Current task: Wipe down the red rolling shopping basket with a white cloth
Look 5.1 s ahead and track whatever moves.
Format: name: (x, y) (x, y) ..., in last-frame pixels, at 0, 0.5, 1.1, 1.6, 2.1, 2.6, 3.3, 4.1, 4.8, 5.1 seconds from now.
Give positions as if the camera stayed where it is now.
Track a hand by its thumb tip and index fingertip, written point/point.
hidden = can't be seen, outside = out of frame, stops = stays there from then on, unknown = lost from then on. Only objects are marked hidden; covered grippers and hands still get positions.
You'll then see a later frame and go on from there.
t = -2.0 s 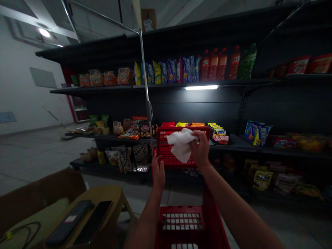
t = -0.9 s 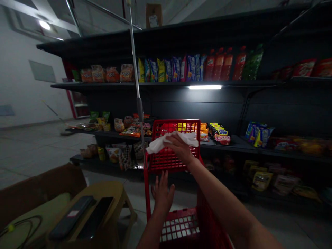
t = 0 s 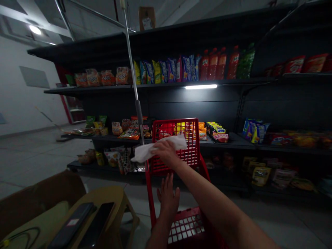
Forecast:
white cloth: (157, 148) (175, 142) (172, 152) (193, 155) (180, 167) (157, 174) (164, 171) (161, 173) (191, 142) (188, 162)
red rolling shopping basket: (179, 194) (182, 194) (183, 196) stops
left hand: (175, 188)/(171, 175) (175, 187)/(171, 174) (176, 187)/(172, 175) (175, 188)/(171, 176) (177, 190)/(172, 178) (178, 192)/(174, 184) (180, 196)/(179, 192) (181, 198)/(181, 194) (183, 197)/(184, 195) (182, 198)/(183, 196)
right hand: (160, 150)/(156, 150) (180, 147)/(175, 145) (178, 155)/(174, 154) (199, 154)/(195, 152) (185, 162)/(182, 161) (166, 176)/(161, 175) (165, 180)/(160, 179) (162, 182)/(158, 181) (202, 142)/(198, 138) (198, 158)/(193, 155)

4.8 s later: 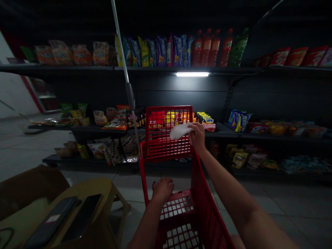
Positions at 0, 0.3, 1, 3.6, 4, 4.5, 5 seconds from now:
white cloth: (181, 131) (178, 151) (144, 162) (221, 189) (194, 188) (162, 161) (182, 158)
red rolling shopping basket: (173, 184) (172, 185) (172, 184) (187, 219) (184, 217) (181, 212) (179, 214)
left hand: (172, 183)/(173, 181) (172, 184)/(173, 182) (171, 184)/(172, 182) (180, 234)/(176, 208) (170, 231)/(179, 216) (171, 229)/(178, 217) (169, 232)/(178, 218)
right hand: (192, 131)/(189, 126) (188, 146)/(183, 144) (155, 161)/(147, 161) (211, 178)/(201, 175) (206, 176)/(199, 173) (171, 153)/(165, 151) (185, 157)/(183, 154)

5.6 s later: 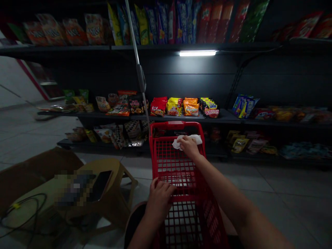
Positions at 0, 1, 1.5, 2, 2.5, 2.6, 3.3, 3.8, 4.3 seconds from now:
white cloth: (186, 141) (168, 174) (164, 155) (183, 145) (187, 162) (192, 152) (194, 149) (170, 177) (188, 171)
right hand: (181, 144)/(177, 141) (163, 181)/(159, 181) (160, 159)/(157, 157) (182, 143)/(179, 140) (187, 160)/(186, 158) (190, 146)/(190, 145) (192, 145)/(193, 143) (168, 183)/(166, 179) (189, 174)/(187, 165)

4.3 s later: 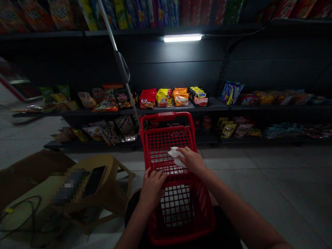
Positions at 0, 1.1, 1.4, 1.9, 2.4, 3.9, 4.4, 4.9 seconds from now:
white cloth: (177, 156) (163, 149) (169, 134) (161, 141) (165, 138) (160, 145) (152, 150) (186, 149)
right hand: (178, 158)/(176, 151) (169, 153)/(163, 150) (174, 126)/(170, 120) (164, 136)/(165, 128) (170, 143)/(166, 138) (163, 155)/(156, 151) (152, 163)/(148, 157) (189, 154)/(188, 154)

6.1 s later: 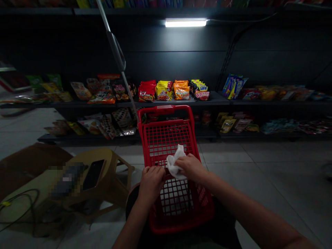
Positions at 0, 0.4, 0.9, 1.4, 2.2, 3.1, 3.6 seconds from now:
white cloth: (176, 162) (170, 161) (189, 137) (190, 141) (151, 123) (163, 125) (173, 123)
red rolling shopping basket: (172, 168) (173, 167) (174, 165) (173, 166) (171, 162) (171, 158) (171, 159)
left hand: (161, 178)/(164, 175) (164, 175)/(167, 171) (163, 177)/(169, 167) (162, 177)/(169, 169) (162, 177)/(168, 163) stops
right hand: (181, 169)/(179, 167) (169, 177)/(166, 173) (191, 137)/(189, 136) (192, 150)/(189, 144) (153, 131)/(148, 129) (164, 124)/(162, 119) (179, 123)/(174, 118)

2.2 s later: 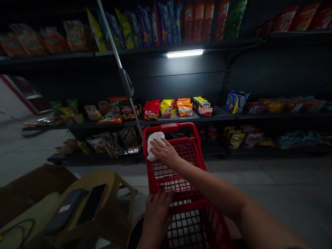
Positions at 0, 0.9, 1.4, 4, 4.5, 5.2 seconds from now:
white cloth: (155, 145) (167, 145) (178, 142) (200, 166) (199, 173) (194, 158)
right hand: (157, 154)/(152, 151) (169, 144)/(166, 139) (184, 143)/(179, 138) (207, 171)/(199, 167) (209, 180)/(199, 168) (194, 172)/(187, 160)

